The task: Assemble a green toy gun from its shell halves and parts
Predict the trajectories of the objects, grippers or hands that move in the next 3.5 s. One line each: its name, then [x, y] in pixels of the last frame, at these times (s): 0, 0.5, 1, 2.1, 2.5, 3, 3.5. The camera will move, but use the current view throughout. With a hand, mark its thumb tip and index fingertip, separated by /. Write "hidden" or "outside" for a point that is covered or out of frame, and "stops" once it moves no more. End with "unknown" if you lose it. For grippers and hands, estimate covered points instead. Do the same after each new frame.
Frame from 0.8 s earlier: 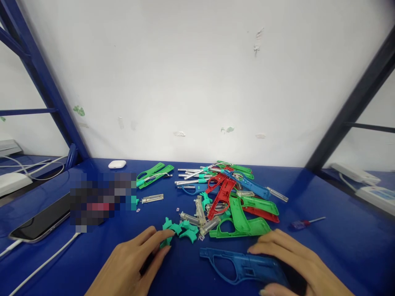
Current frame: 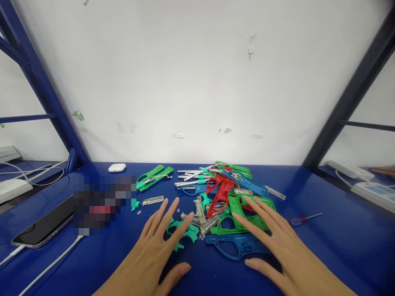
blue shell half: [243, 244] [229, 223] [232, 220] stops
green shell half: [156, 178] [156, 178] [156, 178] [162, 175] [162, 174] [158, 169] [160, 162]
metal barrel with teal collar and white wires: [147, 182] [147, 182] [147, 182] [156, 179] [158, 179] [156, 174] [157, 168]
pile of red, green and blue toy gun parts: [226, 203] [221, 190] [221, 189] stops
left hand: [180, 258]/[190, 220] [204, 227]/[208, 201] [197, 211]/[201, 194] [155, 183]/[153, 176] [156, 184]/[153, 177] [153, 180]/[151, 172] [154, 174]/[151, 165]
right hand: [248, 258]/[236, 219] [234, 232]/[218, 205] [234, 229]/[218, 204] [237, 217]/[227, 208] [238, 217]/[228, 210] [239, 215]/[229, 209] [218, 278]/[201, 253]

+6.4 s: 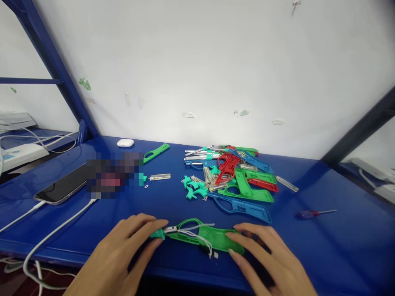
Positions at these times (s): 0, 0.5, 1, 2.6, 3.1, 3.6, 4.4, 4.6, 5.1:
green shell half: [207, 237] [210, 214] stops
green shell half: [157, 152] [157, 152] [149, 156] [247, 253] [213, 242] [208, 236] stops
metal barrel with teal collar and white wires: [162, 233] [160, 228] [162, 229] [161, 225] hidden hidden [165, 235] stops
left hand: [161, 239]/[167, 223] [161, 230]/[170, 215] [157, 231]/[171, 217] [156, 232]/[167, 217] unknown
right hand: [236, 250]/[227, 234] [218, 206]/[207, 199] [156, 160]/[152, 153] [267, 251]/[249, 219] [228, 232]/[222, 233] [218, 261]/[212, 224] [224, 242]/[205, 236] [224, 242]/[205, 234] [222, 245]/[204, 234]

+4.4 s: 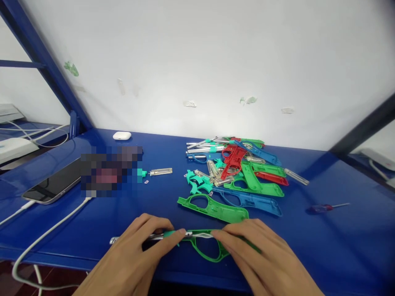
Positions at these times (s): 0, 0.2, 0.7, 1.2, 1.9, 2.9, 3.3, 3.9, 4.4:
green shell half: [221, 243] [221, 244] [220, 244] [223, 242] [226, 241] [227, 243] [232, 240] [231, 240] [229, 238]
left hand: [147, 247]/[185, 233] [146, 246]/[185, 233] [145, 245]/[185, 234] [146, 248]/[183, 231] [149, 244]/[184, 233] [190, 233]/[203, 234] [187, 233]/[204, 236] [199, 225]/[205, 233] [200, 228]/[211, 231]
right hand: [236, 244]/[213, 236] [236, 244]/[213, 234] [233, 246]/[212, 233] [236, 238]/[228, 231] [233, 240]/[234, 246] [237, 240]/[237, 244] [238, 243]/[236, 249] stops

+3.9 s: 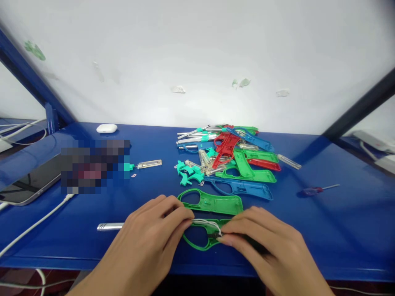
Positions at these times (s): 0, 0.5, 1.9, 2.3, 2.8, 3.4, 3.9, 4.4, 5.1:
green shell half: [214, 233] [214, 232] [214, 230] [216, 232] [216, 230] [218, 232] [221, 232] stops
metal barrel with teal collar and white wires: [154, 224] [161, 223] [120, 225] [125, 224] [138, 222] [132, 229] [130, 229] [132, 228] [148, 222]
teal plastic trigger: [129, 168] [129, 168] [190, 217] [198, 231] [209, 232] [210, 235] [212, 237] [213, 239] [214, 244]
left hand: [187, 217]/[194, 224] [188, 220]/[200, 221] [191, 219]/[195, 219] [201, 233]/[209, 225] [188, 227]/[210, 220] [178, 239]/[209, 225] [182, 238]/[208, 227] [181, 238]/[207, 229] [180, 234]/[212, 237]
right hand: [223, 236]/[223, 241] [222, 236]/[222, 240] [222, 233]/[221, 236] [222, 231]/[220, 234] [223, 233]/[221, 237] [225, 233]/[224, 240] [223, 239]/[226, 245] [222, 238]/[227, 244] [224, 241]/[231, 248]

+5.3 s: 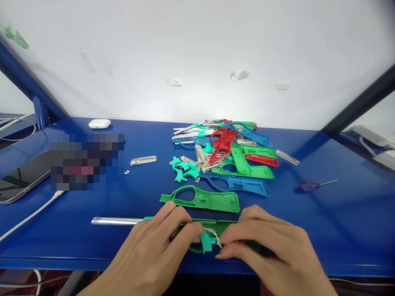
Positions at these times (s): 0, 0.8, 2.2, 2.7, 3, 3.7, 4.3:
metal barrel with teal collar and white wires: [139, 221] [139, 221] [133, 216] [135, 217] [136, 216] [138, 217] [147, 217]
teal plastic trigger: [207, 241] [207, 240] [206, 226] stops
left hand: [177, 233]/[204, 236] [177, 229]/[201, 225] [172, 224]/[200, 216] [174, 224]/[202, 218] [169, 224]/[202, 219] [176, 222]/[201, 218] [197, 248]/[206, 227]
right hand: [219, 241]/[224, 253] [224, 246]/[220, 256] [216, 234]/[221, 232] [218, 232]/[221, 237] [218, 231]/[220, 236] [224, 228]/[219, 237] [227, 246]/[216, 235]

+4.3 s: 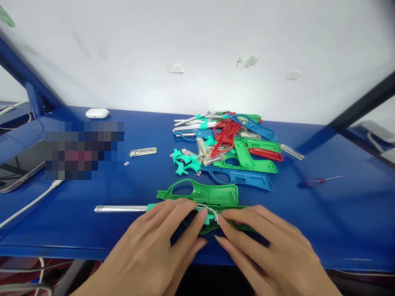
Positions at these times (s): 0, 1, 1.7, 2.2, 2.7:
small metal clip: [126, 164] [126, 164] [128, 166] [126, 170] [136, 173]
left hand: [197, 240]/[207, 219] [194, 235]/[208, 217] [124, 166]/[129, 168] [121, 168]/[132, 168] [131, 170]/[142, 171]
right hand: [228, 238]/[217, 227] [226, 228]/[217, 223] [238, 222]/[222, 224] [247, 205]/[236, 205] [238, 212]/[229, 213]

